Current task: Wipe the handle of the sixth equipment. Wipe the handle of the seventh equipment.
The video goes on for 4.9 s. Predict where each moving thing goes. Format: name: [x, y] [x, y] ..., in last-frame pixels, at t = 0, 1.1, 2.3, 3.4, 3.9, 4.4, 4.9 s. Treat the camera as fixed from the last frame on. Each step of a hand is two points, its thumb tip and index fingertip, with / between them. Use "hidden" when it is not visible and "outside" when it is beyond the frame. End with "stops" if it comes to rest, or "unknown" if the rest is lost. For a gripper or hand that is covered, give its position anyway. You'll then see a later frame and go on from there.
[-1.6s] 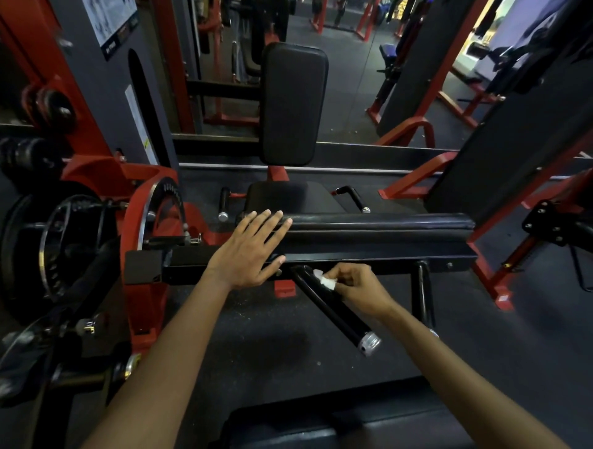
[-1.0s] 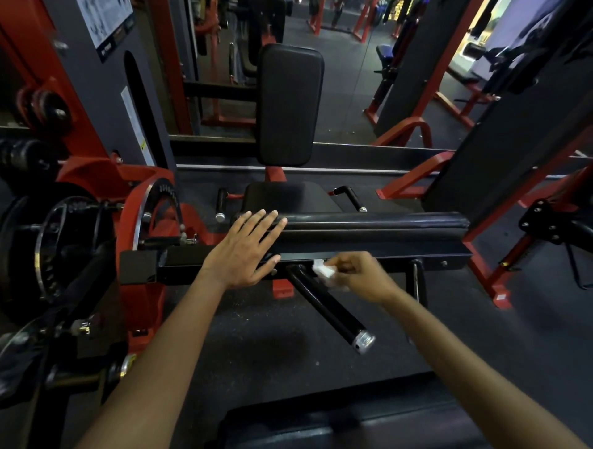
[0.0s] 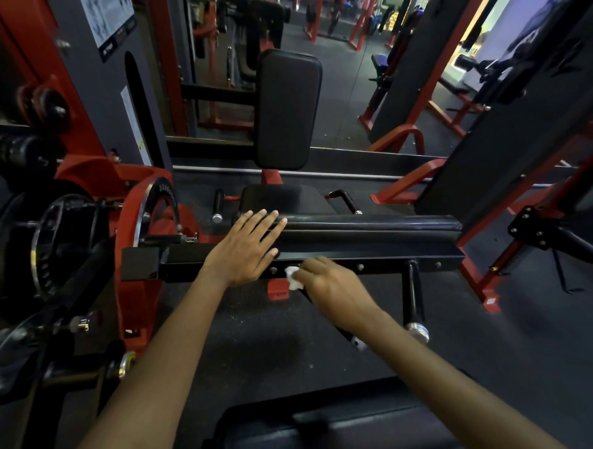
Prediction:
small crumpled white wipe: [294, 278] hidden hidden outside outside outside outside
left hand: [273, 249]/[278, 219] [271, 247]/[277, 219] [272, 247]/[278, 218] [542, 273]/[540, 256] outside outside [562, 146]/[561, 139]
right hand: [304, 289]/[295, 280] [316, 323]/[314, 324] [347, 317]/[319, 313] outside outside outside outside

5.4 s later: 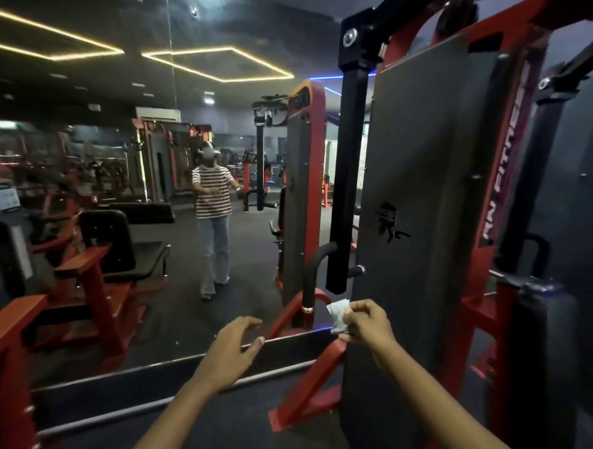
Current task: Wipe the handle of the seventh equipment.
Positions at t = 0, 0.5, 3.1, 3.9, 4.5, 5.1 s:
small crumpled white wipe: [338, 315] [330, 236] [296, 273] [319, 251] [308, 297] [343, 249]
left hand: [264, 333]/[264, 318] [301, 237]/[308, 231] [343, 222]/[349, 203] stops
right hand: [346, 316]/[345, 309] [337, 240]/[333, 232] [286, 277]/[291, 280] [314, 257]/[317, 254] [302, 298]/[308, 297] [342, 251]/[344, 246]

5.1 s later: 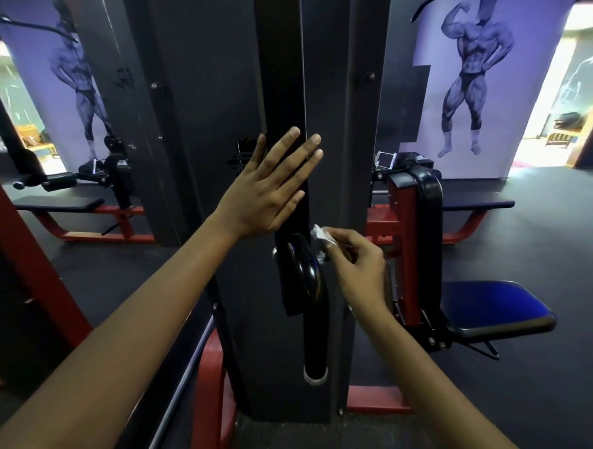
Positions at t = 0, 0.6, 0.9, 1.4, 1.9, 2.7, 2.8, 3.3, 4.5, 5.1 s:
small crumpled white wipe: [322, 239] [328, 282] [327, 330] [331, 276] [315, 267] [347, 339] [348, 287] [266, 257] [300, 232] [322, 318]
left hand: [300, 185]/[312, 145] [304, 193]/[311, 154] [301, 193]/[308, 153] [298, 194]/[306, 155] [298, 194]/[306, 154] [294, 192]/[308, 160] [295, 194]/[311, 165] [283, 206]/[304, 183] [301, 204]/[320, 182] [299, 203]/[319, 184]
right hand: [324, 242]/[321, 231] [333, 300]/[326, 284] [335, 357]/[323, 334] [342, 282]/[337, 264] [322, 285]/[312, 269] [361, 361]/[344, 331] [362, 313]/[349, 287] [275, 268]/[272, 250] [298, 249]/[298, 237] [312, 339]/[319, 321]

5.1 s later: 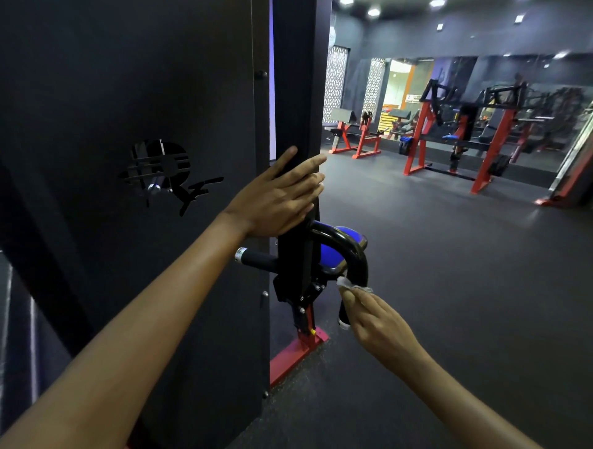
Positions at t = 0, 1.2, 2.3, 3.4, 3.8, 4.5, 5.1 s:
small crumpled white wipe: [350, 286] [364, 252] [336, 251] [276, 239] [254, 268] [249, 256] [233, 267]
left hand: [312, 197]/[318, 176] [324, 204]/[314, 184] [340, 228]/[315, 212] [315, 218]/[309, 188] [302, 227]/[297, 195] [299, 235]/[295, 198] [300, 233]/[295, 197]
right hand: [355, 304]/[346, 291] [367, 253]/[365, 247] [338, 252]/[331, 248] [277, 240]/[273, 234] [256, 269]/[256, 263] [252, 248]/[245, 258] [225, 261]/[244, 270]

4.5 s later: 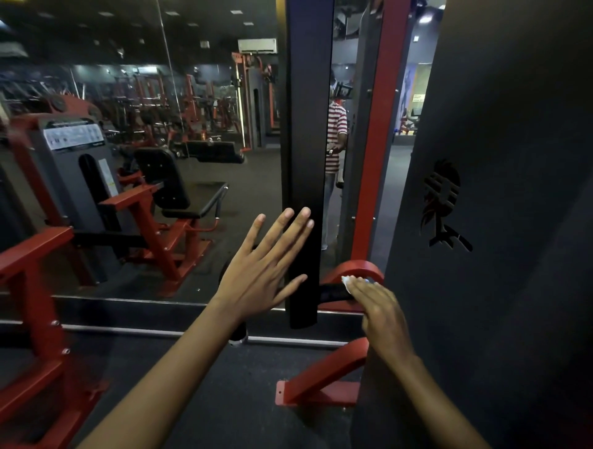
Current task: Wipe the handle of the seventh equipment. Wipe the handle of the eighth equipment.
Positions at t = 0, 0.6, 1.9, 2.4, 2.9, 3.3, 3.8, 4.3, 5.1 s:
small crumpled white wipe: [348, 282] [351, 279] [366, 286] [357, 286] [341, 301] [328, 309] [368, 321] outside hidden
left hand: [305, 271]/[304, 219] [307, 274]/[306, 220] [300, 271]/[302, 220] [300, 272]/[301, 221] [299, 273]/[301, 221] [298, 275]/[301, 222] [298, 299]/[305, 241] unknown
right hand: [374, 305]/[348, 280] [366, 281]/[350, 295] [367, 308]/[361, 295] [357, 299]/[353, 288] [334, 307]/[340, 298] [335, 317]/[329, 302] [366, 324]/[367, 327] unknown

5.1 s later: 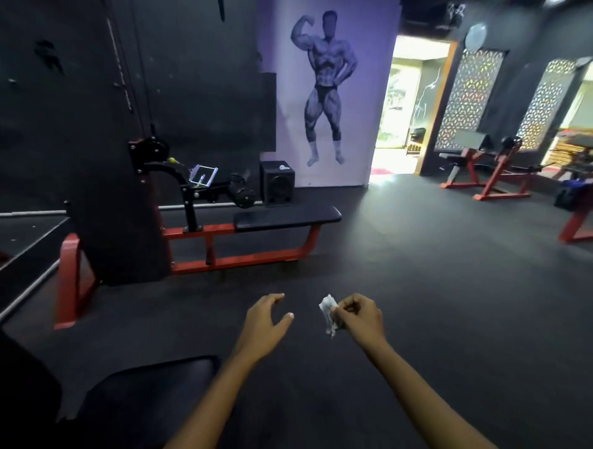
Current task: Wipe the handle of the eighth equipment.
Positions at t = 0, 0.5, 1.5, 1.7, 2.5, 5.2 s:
small crumpled white wipe: [329, 312] [334, 242] [193, 191] [166, 192] [11, 157] outside
left hand: [294, 311]/[286, 293] [308, 248]/[302, 238] [177, 200]/[168, 196] [147, 201]/[136, 198] [8, 176]/outside outside
right hand: [339, 310]/[341, 311] [337, 238]/[342, 242] [193, 189]/[194, 188] [164, 191]/[165, 191] [10, 156]/[10, 156] outside

